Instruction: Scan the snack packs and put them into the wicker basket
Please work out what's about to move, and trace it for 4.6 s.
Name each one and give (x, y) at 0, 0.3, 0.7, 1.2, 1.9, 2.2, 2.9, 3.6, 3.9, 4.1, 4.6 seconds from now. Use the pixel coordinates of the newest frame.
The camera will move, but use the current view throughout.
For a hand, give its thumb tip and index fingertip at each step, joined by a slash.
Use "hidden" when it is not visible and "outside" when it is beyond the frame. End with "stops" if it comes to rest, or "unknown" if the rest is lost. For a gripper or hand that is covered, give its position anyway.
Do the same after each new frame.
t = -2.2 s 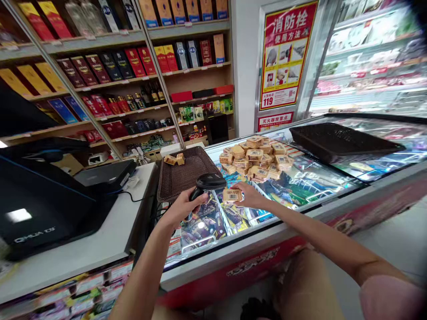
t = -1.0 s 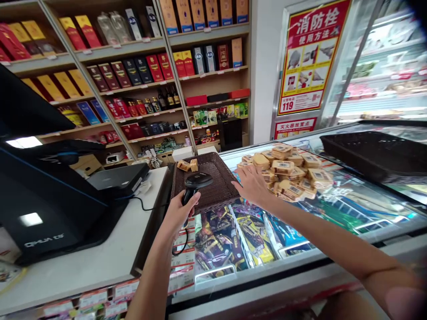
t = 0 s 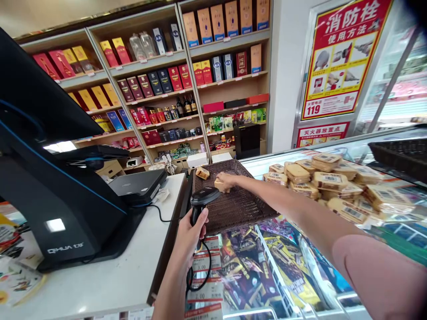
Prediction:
black handheld barcode scanner: (204, 197) (207, 197) (218, 204) (282, 227) (253, 205) (210, 194) (175, 184) (216, 187) (259, 206) (280, 212) (298, 211)
tan snack pack with barcode: (222, 185) (244, 206) (245, 197) (303, 207) (299, 220) stops
tan snack pack with barcode: (202, 172) (202, 172) (202, 172) (202, 172) (202, 172) (202, 172) (200, 172) (250, 184) (289, 194) (310, 204) (328, 202)
left hand: (208, 209)/(206, 220) (215, 208)/(209, 218) (226, 218)/(217, 230) (301, 260)/(279, 250) (264, 226)/(248, 231) (217, 207)/(208, 218) (180, 191)/(179, 200) (221, 201)/(215, 214) (266, 228)/(251, 238) (292, 234)/(272, 247) (319, 237)/(290, 245)
right hand: (226, 192)/(217, 184) (255, 204)/(235, 203) (251, 212)/(237, 190) (316, 224)/(292, 186) (327, 215)/(294, 195) (261, 194)/(249, 185) (195, 173)/(209, 172) (255, 183)/(247, 174) (306, 197)/(286, 177) (327, 210)/(299, 183) (342, 205)/(316, 181)

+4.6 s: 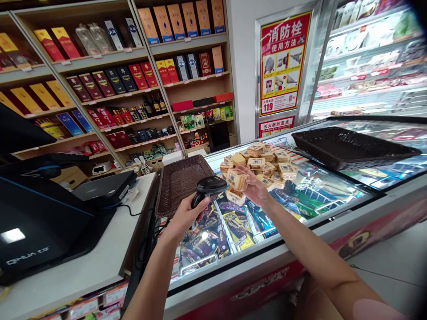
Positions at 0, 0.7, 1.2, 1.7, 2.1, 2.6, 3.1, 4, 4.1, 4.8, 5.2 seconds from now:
black handheld barcode scanner: (209, 187) (202, 175) (201, 160) (182, 160) (174, 162) (171, 161) (176, 162) (181, 168) (180, 171) (178, 174) (177, 171)
tan snack pack with barcode: hidden hidden hidden hidden hidden hidden (245, 149) (183, 160) (184, 161) (182, 171) (189, 174)
left hand: (213, 198)/(207, 208) (207, 184)/(204, 189) (203, 168)/(200, 176) (182, 168)/(181, 177) (177, 169)/(174, 178) (175, 168)/(172, 178) (180, 171)/(176, 179) (180, 179)/(176, 186) (180, 182)/(177, 186) (175, 185)/(174, 188) (174, 183)/(171, 187)
right hand: (245, 180)/(238, 167) (237, 184)/(240, 173) (236, 184)/(241, 180) (227, 164)/(231, 154) (199, 180)/(204, 177) (199, 199)/(206, 198) (249, 155)/(256, 147) (214, 176)/(206, 160) (213, 175)/(207, 159) (208, 186)/(201, 172) (210, 181)/(204, 176)

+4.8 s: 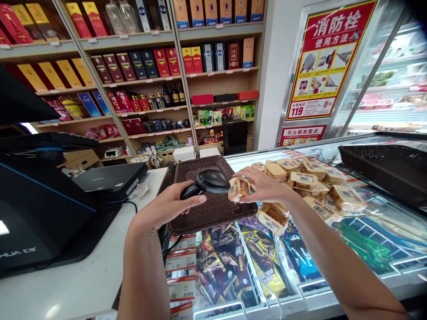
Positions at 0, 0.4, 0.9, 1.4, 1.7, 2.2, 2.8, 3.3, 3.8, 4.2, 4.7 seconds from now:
black handheld barcode scanner: (210, 182) (207, 175) (211, 175) (214, 173) (211, 167) (199, 163) (205, 165) (208, 166) (216, 166) (214, 165) (208, 162)
tan snack pack with barcode: (239, 189) (231, 185) (230, 178) stops
tan snack pack with barcode: hidden hidden (274, 166) (256, 157) (246, 163) (236, 174) (277, 186) (266, 169) (250, 161) (248, 163) (212, 180)
left hand: (207, 199)/(202, 201) (203, 193)/(196, 197) (212, 189)/(201, 196) (212, 190)/(203, 196) (211, 183)/(202, 192) (201, 179)/(191, 189) (207, 180)/(196, 190) (208, 184)/(197, 191) (215, 182)/(207, 192) (215, 179)/(203, 191) (208, 178)/(199, 189)
right hand: (241, 200)/(232, 179) (238, 191)/(231, 184) (271, 174)/(273, 166) (265, 156)/(257, 156) (255, 163)/(245, 160) (241, 172)/(235, 167) (274, 200)/(280, 186) (258, 181)/(256, 156) (260, 157)/(250, 161) (256, 158)/(249, 161) (240, 168)/(238, 165)

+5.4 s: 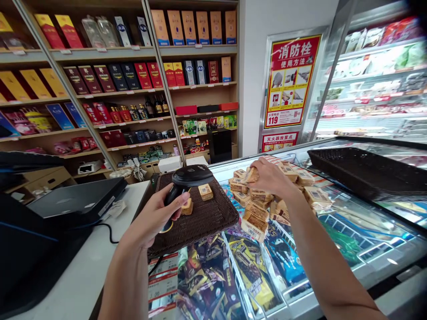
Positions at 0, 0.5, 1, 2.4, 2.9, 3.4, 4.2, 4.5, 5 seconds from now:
black handheld barcode scanner: (190, 177) (199, 180) (191, 178) (192, 180) (188, 179) (185, 178) (189, 181) (192, 183) (204, 192)
tan snack pack with barcode: (254, 226) (254, 226) (254, 226) (254, 226) (254, 226) (254, 226) (258, 227) (237, 189) (238, 186)
tan snack pack with barcode: (252, 175) (229, 176) (223, 196) (207, 208) stops
tan snack pack with barcode: hidden hidden hidden (231, 172) (230, 187) (189, 201) (189, 201) hidden hidden
left hand: (191, 193)/(184, 203) (201, 198)/(189, 209) (193, 196)/(182, 207) (195, 199)/(185, 208) (190, 197)/(181, 206) (186, 196)/(179, 204) (190, 198)/(182, 207) (192, 202)/(185, 208) (201, 214)/(194, 216)
right hand: (250, 182)/(251, 171) (235, 183)/(232, 171) (228, 205)/(224, 190) (238, 180)/(236, 164) (233, 190)/(232, 175) (223, 200)/(219, 190) (273, 239)/(249, 215) (250, 200)/(236, 174) (248, 197)/(235, 174)

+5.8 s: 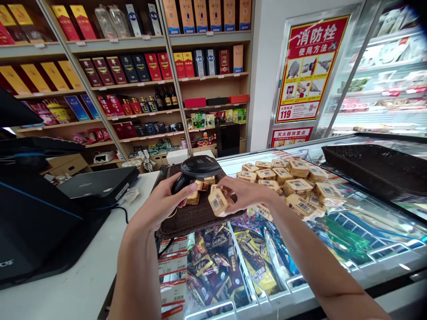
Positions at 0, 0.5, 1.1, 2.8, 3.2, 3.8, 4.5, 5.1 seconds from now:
black handheld barcode scanner: (198, 167) (202, 168) (207, 171) (201, 170) (204, 172) (198, 164) stops
tan snack pack with barcode: (219, 201) (206, 189) stops
tan snack pack with barcode: (264, 211) (266, 207) (247, 175) (221, 187) stops
tan snack pack with barcode: hidden hidden hidden (269, 187) (261, 181) (241, 166) (224, 195) (197, 208)
left hand: (199, 186)/(191, 193) (203, 189)/(195, 192) (207, 191)/(201, 192) (199, 191)/(194, 192) (204, 191)/(198, 192) (201, 184)/(192, 189) stops
right hand: (223, 210)/(215, 190) (260, 208)/(258, 194) (248, 172)/(249, 165) (231, 184)/(227, 174) unknown

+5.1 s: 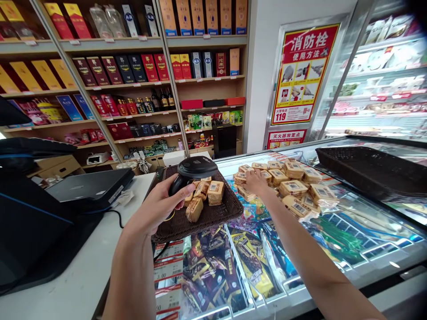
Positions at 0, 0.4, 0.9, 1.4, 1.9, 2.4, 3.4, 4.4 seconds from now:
black handheld barcode scanner: (195, 168) (197, 169) (197, 170) (202, 176) (205, 180) (199, 174) (200, 173) (191, 167)
tan snack pack with barcode: (247, 191) (246, 190) (246, 190) (238, 177) (234, 181) (199, 204) (204, 211) (204, 211)
tan snack pack with barcode: hidden hidden hidden hidden hidden (260, 180) (261, 176) (219, 187)
left hand: (197, 187)/(188, 193) (198, 191)/(188, 194) (196, 188)/(186, 196) (201, 197)/(195, 198) (203, 202)/(198, 200) (198, 192)/(190, 200) (201, 196)/(188, 203) (194, 185)/(189, 189)
right hand: (243, 183)/(245, 174) (237, 185)/(239, 174) (235, 182)/(246, 174) (238, 187)/(237, 167) (236, 195)/(230, 171) (205, 212)/(200, 198) (255, 190)/(254, 175) (222, 195)/(227, 182)

